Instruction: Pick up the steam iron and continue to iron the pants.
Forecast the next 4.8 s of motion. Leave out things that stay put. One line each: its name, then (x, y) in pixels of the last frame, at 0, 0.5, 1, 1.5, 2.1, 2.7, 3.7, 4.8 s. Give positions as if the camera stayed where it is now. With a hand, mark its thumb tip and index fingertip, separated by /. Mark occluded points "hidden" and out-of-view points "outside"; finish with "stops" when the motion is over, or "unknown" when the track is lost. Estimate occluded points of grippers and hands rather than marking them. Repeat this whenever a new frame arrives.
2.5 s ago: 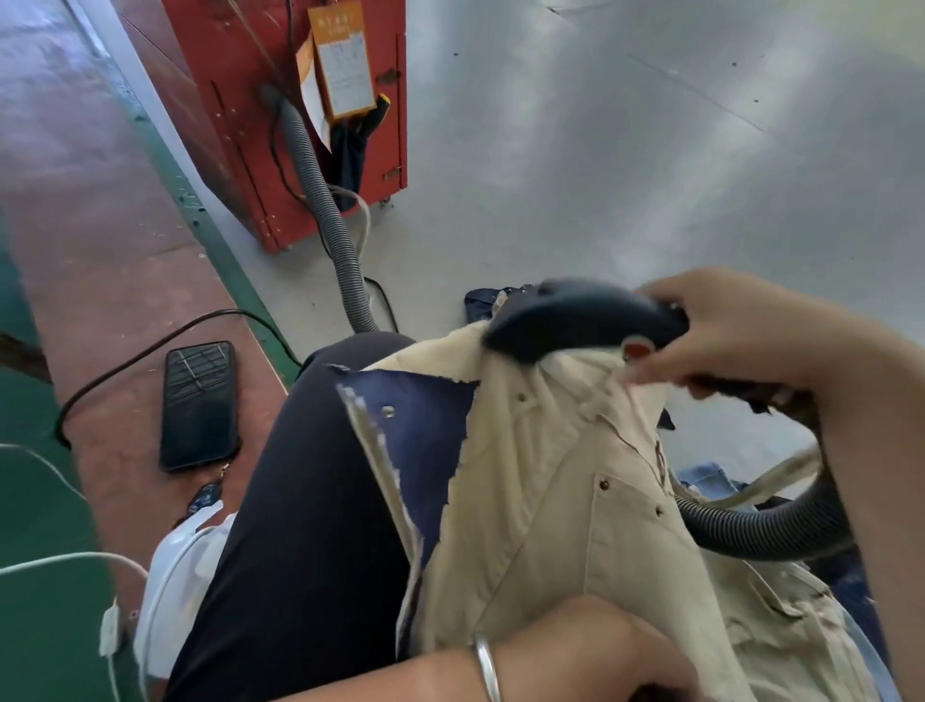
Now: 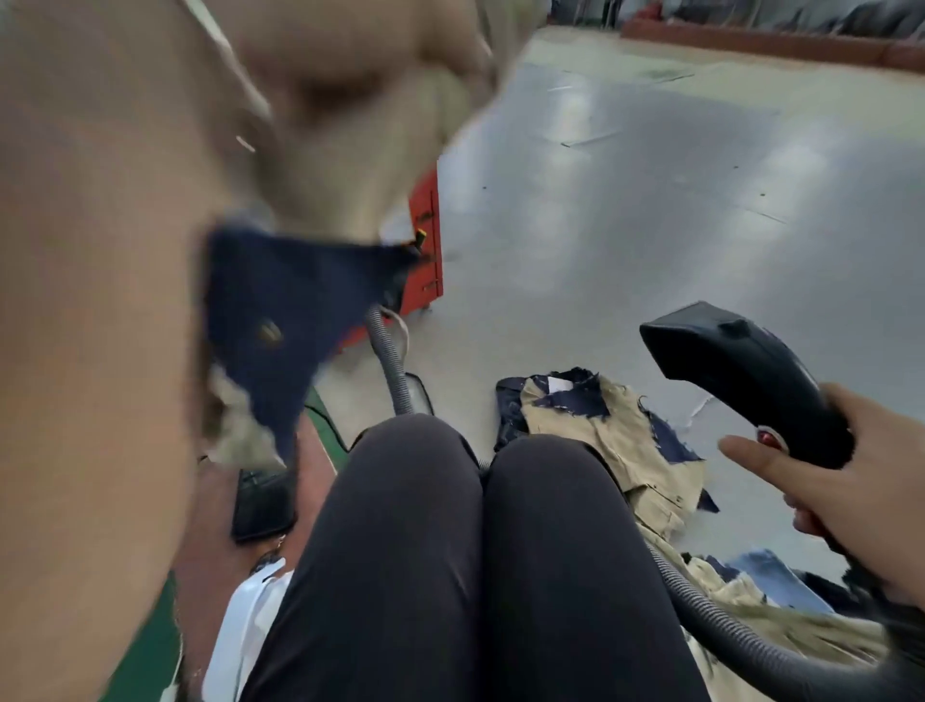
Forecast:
black handheld steam iron with hose: (749, 369) (755, 420) (687, 445) (679, 450) (706, 462) (710, 474) (598, 374) (694, 449)
khaki shorts with navy patches: hidden (540, 560) (483, 549) (474, 532) (489, 538) (496, 548) (493, 546) (492, 540)
right hand: (755, 432)/(783, 413) (757, 480)/(787, 472) (666, 506)/(704, 487) (657, 520)/(708, 509) (691, 538)/(738, 517) (697, 565)/(751, 529) (642, 427)/(631, 412) (716, 538)/(723, 506)

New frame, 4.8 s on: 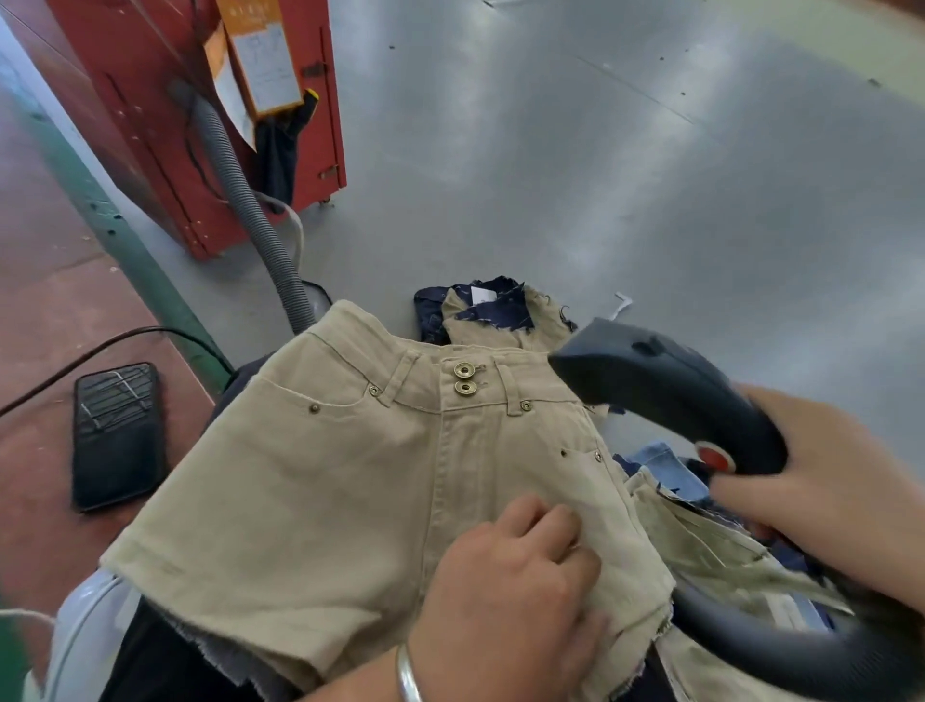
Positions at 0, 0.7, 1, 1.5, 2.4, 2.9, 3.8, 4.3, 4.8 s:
black handheld steam iron with hose: (669, 385) (617, 325) (723, 470) (618, 388) (588, 451) (655, 309) (512, 367) (638, 327) (614, 483)
khaki shorts with navy patches: (426, 499) (426, 504) (428, 502) (431, 495) (416, 493) (448, 451) (437, 479) (467, 494) (495, 508)
left hand: (612, 639)/(575, 604) (602, 607)/(575, 598) (609, 586)/(610, 550) (599, 577)/(593, 550) (587, 584)/(580, 593) (650, 515)/(660, 520) (560, 581)/(570, 601) unknown
right hand: (690, 487)/(696, 449) (640, 390)/(639, 374) (751, 563)/(737, 521) (651, 460)/(650, 440) (632, 515)/(633, 484) (675, 399)/(682, 374) (555, 414)/(554, 387) (690, 436)/(657, 379) (654, 596)/(624, 500)

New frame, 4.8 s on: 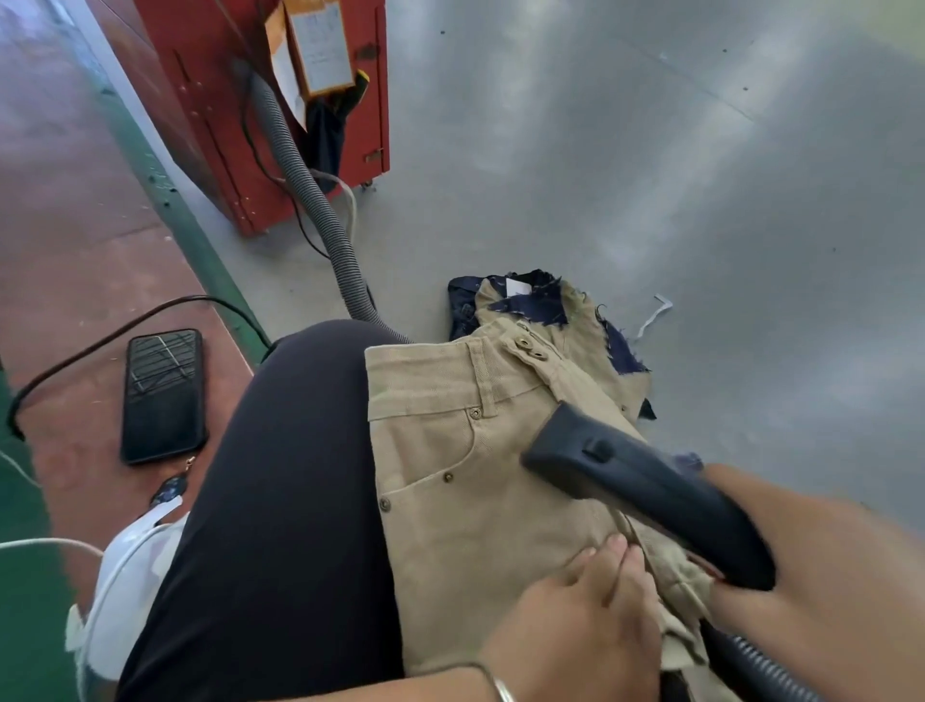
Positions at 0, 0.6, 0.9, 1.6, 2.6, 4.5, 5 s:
black handheld steam iron with hose: (650, 485) (540, 291) (704, 346) (589, 407) (701, 466) (565, 291) (685, 425)
khaki shorts with navy patches: (520, 499) (528, 488) (546, 456) (543, 474) (585, 472) (575, 434) (580, 478)
left hand: (629, 632)/(631, 651) (626, 651)/(640, 668) (712, 570)/(716, 568) (576, 605)/(582, 607) (605, 612)/(597, 566) (580, 532)/(573, 568) (487, 552)/(500, 549)
right hand: (685, 603)/(659, 504) (574, 342)/(576, 326) (717, 465)/(712, 405) (639, 485)/(631, 458) (754, 596)/(727, 519) (618, 345)/(598, 326) (727, 547)/(697, 474)

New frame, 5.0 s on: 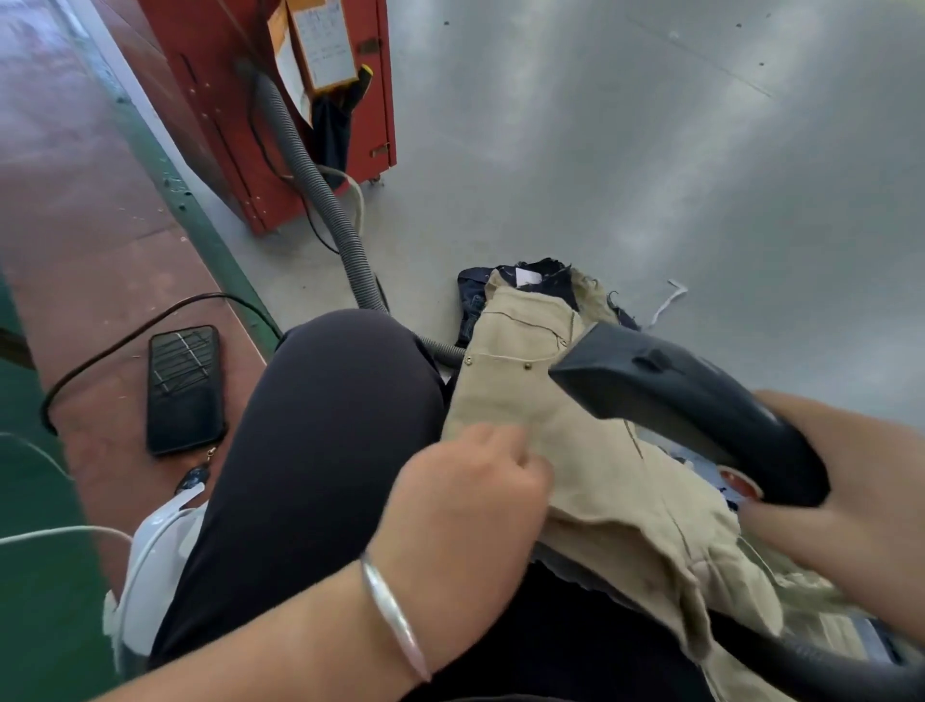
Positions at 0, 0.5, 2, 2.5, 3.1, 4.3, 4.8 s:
black handheld steam iron with hose: (691, 401) (681, 479) (790, 263) (776, 384) (739, 410) (603, 250) (673, 441)
khaki shorts with navy patches: (585, 456) (592, 459) (600, 431) (539, 493) (575, 472) (579, 459) (606, 486)
left hand: (495, 531)/(506, 526) (666, 591)/(638, 520) (671, 518)/(663, 511) (353, 392)/(384, 412) (669, 645)/(665, 475) (572, 537)/(579, 527) (583, 619)/(582, 543)
right hand: (733, 520)/(704, 449) (748, 584)/(706, 489) (789, 372)/(790, 314) (810, 506)/(831, 435) (801, 545)/(804, 465) (631, 316)/(635, 297) (719, 558)/(710, 496)

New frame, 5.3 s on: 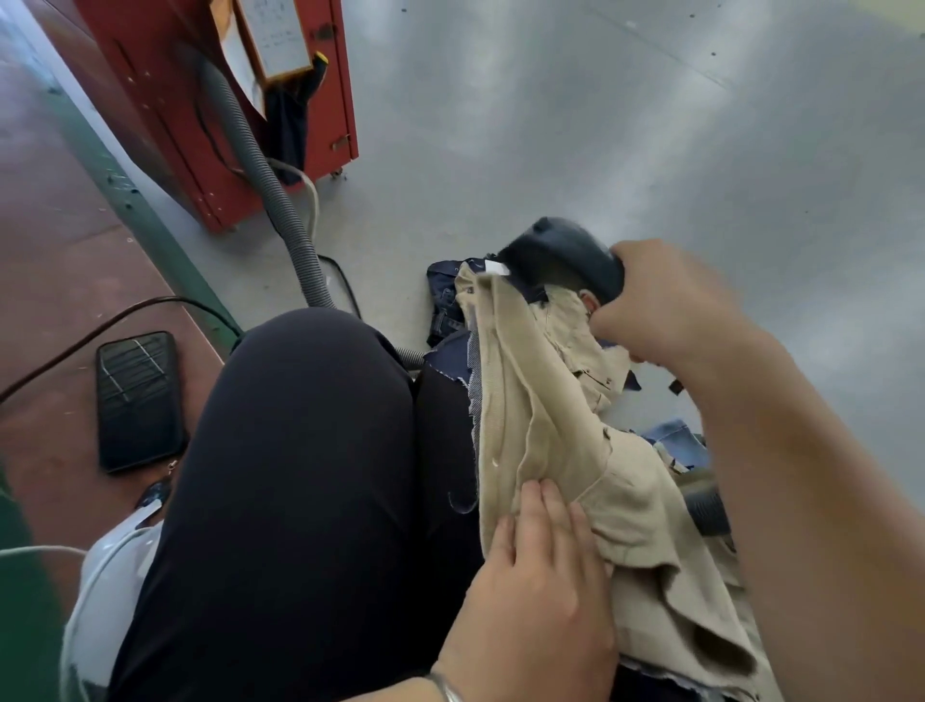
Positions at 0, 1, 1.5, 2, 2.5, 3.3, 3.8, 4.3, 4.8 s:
black handheld steam iron with hose: (567, 253) (540, 274) (666, 405) (542, 270) (671, 392) (666, 313) (544, 310) (710, 358) (600, 370)
khaki shorts with navy patches: (578, 463) (573, 472) (582, 469) (568, 457) (568, 436) (559, 427) (565, 441) (554, 433) (541, 452)
left hand: (562, 599)/(544, 539) (561, 597)/(554, 542) (555, 604)/(562, 605) (583, 588)/(575, 583) (558, 533)/(547, 497) (553, 534)/(541, 502) (552, 529)/(539, 501) (473, 400)/(489, 406) (561, 613)/(555, 618)
right hand: (601, 310)/(596, 296) (578, 320)/(570, 311) (695, 516)/(675, 447) (576, 317)/(574, 303) (709, 507)/(699, 444) (688, 413)/(694, 378) (587, 377)/(585, 347) (725, 477)/(715, 408) (638, 456)/(641, 426)

